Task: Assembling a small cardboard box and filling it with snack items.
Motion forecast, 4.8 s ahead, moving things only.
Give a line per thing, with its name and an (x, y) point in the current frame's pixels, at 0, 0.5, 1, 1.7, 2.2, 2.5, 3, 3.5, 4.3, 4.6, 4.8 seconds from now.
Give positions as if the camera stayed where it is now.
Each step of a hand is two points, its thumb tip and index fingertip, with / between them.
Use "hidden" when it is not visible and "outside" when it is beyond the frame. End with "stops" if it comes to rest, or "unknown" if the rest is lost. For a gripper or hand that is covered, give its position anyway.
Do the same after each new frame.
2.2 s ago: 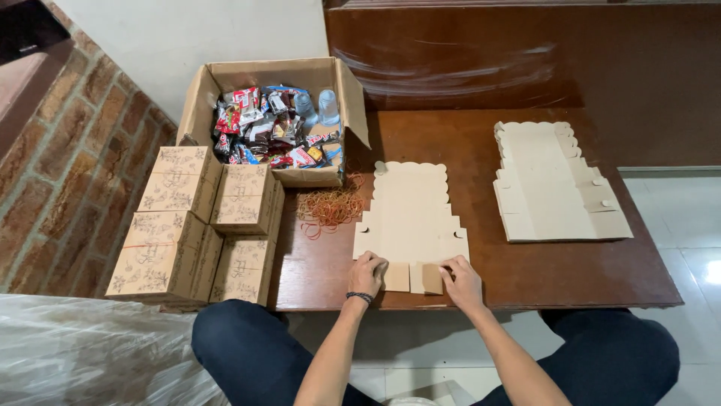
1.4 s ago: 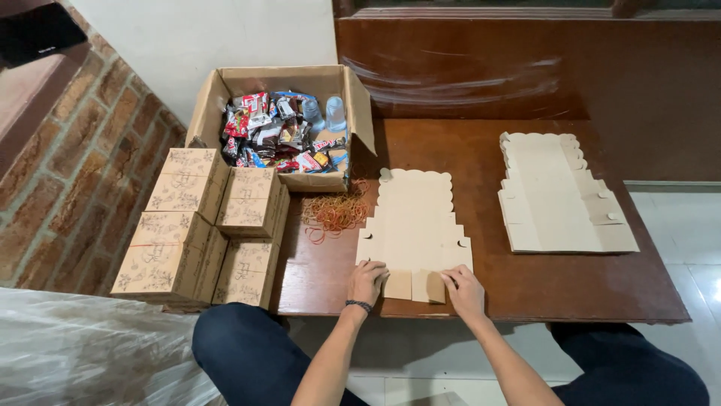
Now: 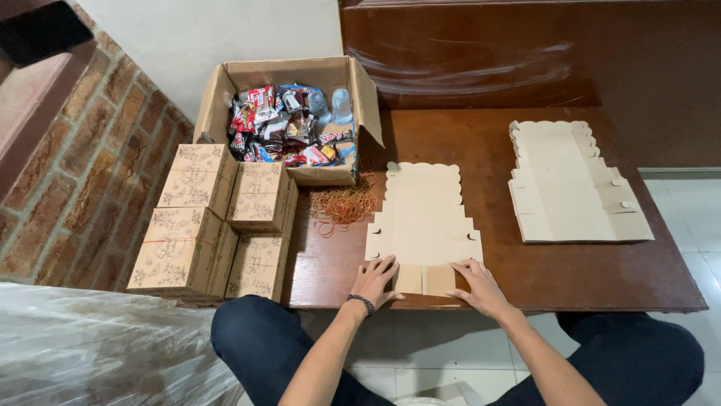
flat die-cut cardboard box blank: (424, 230) (424, 230) (427, 222) (423, 225) (418, 244) stops
left hand: (403, 296)/(398, 265) (400, 295)/(397, 270) (396, 280)/(395, 269) (391, 283)/(391, 279) (396, 316)/(404, 300) (400, 301)/(402, 297) (402, 298)/(382, 260) (400, 297)/(359, 253) (402, 295)/(378, 246) (408, 292)/(386, 247) (406, 296)/(394, 246)
right hand: (448, 293)/(450, 269) (446, 302)/(449, 271) (445, 298)/(451, 262) (458, 284)/(448, 274) (457, 304)/(445, 296) (446, 309)/(445, 288) (443, 295)/(447, 281) (446, 289)/(491, 262) (439, 291)/(469, 253) (435, 294)/(457, 254) (435, 296)/(454, 252)

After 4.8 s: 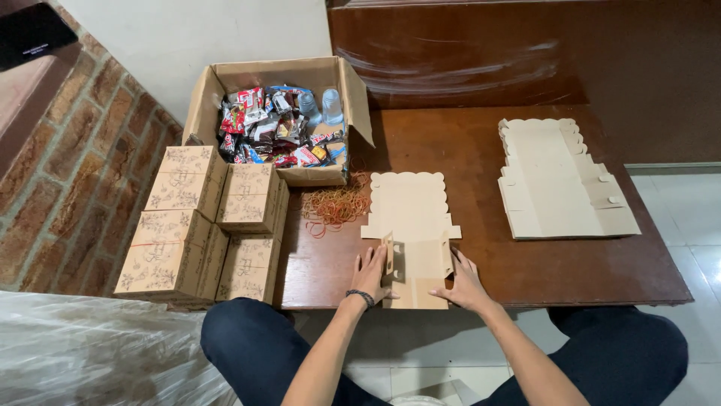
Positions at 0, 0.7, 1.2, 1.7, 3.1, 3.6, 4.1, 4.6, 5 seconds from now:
left hand: (398, 294)/(385, 245) (397, 296)/(390, 244) (395, 292)/(387, 238) (394, 295)/(386, 242) (393, 289)/(387, 269) (387, 284)/(386, 281) (381, 275)/(352, 246) (385, 278)/(357, 249) (382, 276)/(359, 246)
right hand: (426, 293)/(445, 249) (426, 295)/(437, 243) (427, 296)/(438, 239) (427, 294)/(435, 245) (428, 291)/(435, 272) (437, 285)/(437, 279) (439, 274)/(463, 249) (436, 273)/(463, 250) (436, 272)/(466, 245)

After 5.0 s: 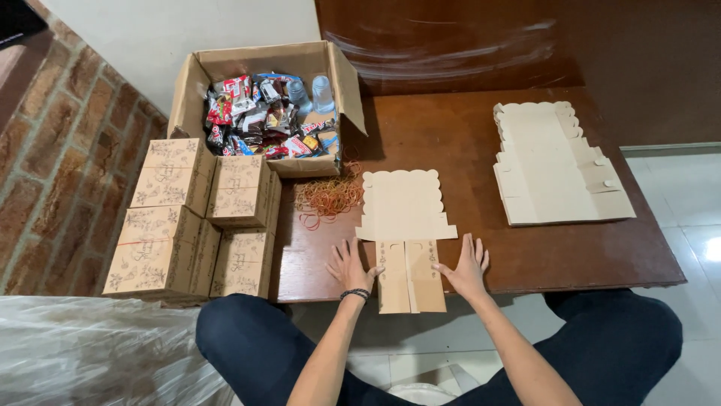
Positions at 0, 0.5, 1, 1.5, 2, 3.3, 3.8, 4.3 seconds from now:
left hand: (379, 268)/(355, 238) (384, 264)/(365, 237) (385, 269)/(371, 234) (379, 264)/(373, 220) (374, 260)/(372, 216) (377, 264)/(378, 238) (382, 275)/(378, 252) (383, 249)/(374, 249)
right hand: (433, 262)/(463, 234) (431, 262)/(456, 232) (427, 262)/(441, 229) (429, 267)/(431, 218) (428, 266)/(428, 210) (425, 262)/(432, 238) (432, 262)/(436, 254) (431, 250)/(440, 241)

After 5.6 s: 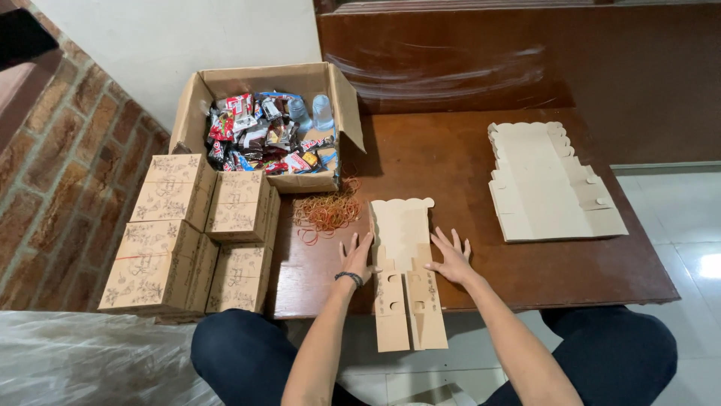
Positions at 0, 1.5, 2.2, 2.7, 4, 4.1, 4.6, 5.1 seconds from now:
flat die-cut cardboard box blank: (406, 272) (403, 266) (403, 264) (405, 262) (403, 251) (403, 252) (403, 253) (402, 244)
left hand: (386, 266)/(371, 233) (365, 253)/(374, 216) (374, 259)/(376, 238) (380, 257)/(379, 241) (396, 336)/(409, 310) (395, 338)/(409, 312) (383, 314)/(390, 295) (387, 295)/(385, 294)
right hand: (421, 264)/(429, 235) (423, 264)/(420, 213) (422, 259)/(423, 232) (422, 253)/(427, 236) (425, 329)/(415, 301) (426, 328)/(412, 300) (433, 304)/(433, 290) (438, 292)/(433, 291)

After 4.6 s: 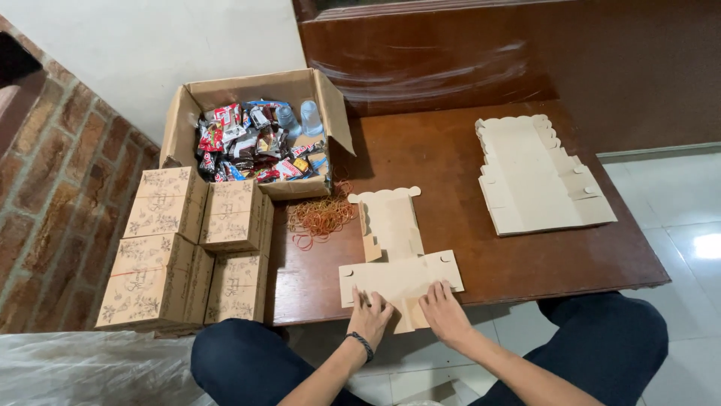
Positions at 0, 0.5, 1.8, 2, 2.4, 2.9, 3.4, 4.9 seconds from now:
flat die-cut cardboard box blank: (397, 261) (395, 252) (396, 251) (395, 250) (395, 248) (397, 250) (399, 248) (401, 290)
left hand: (379, 324)/(386, 305) (383, 305)/(380, 304) (383, 287)/(368, 282) (380, 288)/(371, 269) (389, 293)/(382, 270) (380, 289)/(385, 265) (392, 270)/(395, 252) (396, 289)/(387, 270)
right hand: (429, 312)/(429, 297) (433, 300)/(429, 299) (393, 314)/(403, 277) (401, 305)/(416, 271) (394, 270)/(382, 244) (403, 226)/(432, 207) (422, 230)/(420, 224) (431, 290)/(420, 275)

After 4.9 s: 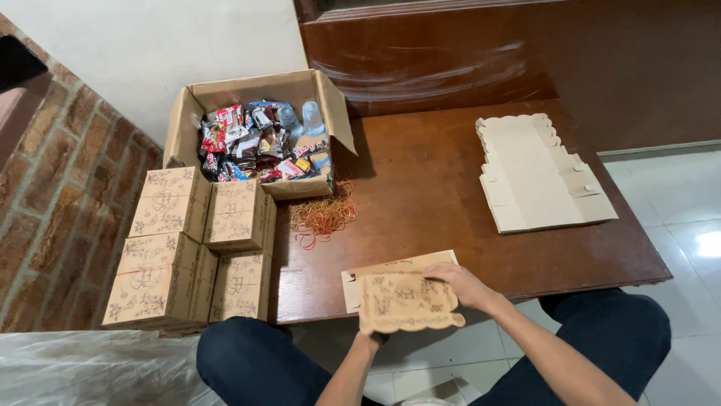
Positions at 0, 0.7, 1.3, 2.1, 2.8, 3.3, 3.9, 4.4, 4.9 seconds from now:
flat die-cut cardboard box blank: (403, 293) (406, 299) (406, 302) (406, 305) (403, 283) (404, 271) stops
left hand: (397, 292)/(389, 273) (370, 333)/(360, 311) (352, 371)/(343, 346) (395, 317)/(383, 299) (410, 300)/(399, 286) (419, 303)/(398, 277) (419, 303)/(398, 280) (417, 305)/(393, 295) (417, 305)/(396, 286)
right hand: (433, 294)/(422, 278) (389, 296)/(396, 273) (372, 288)/(371, 270) (434, 283)/(440, 262) (418, 298)/(401, 276) (414, 218)/(404, 225) (419, 258)/(400, 249) (389, 286)/(389, 259) (363, 273)/(366, 252)

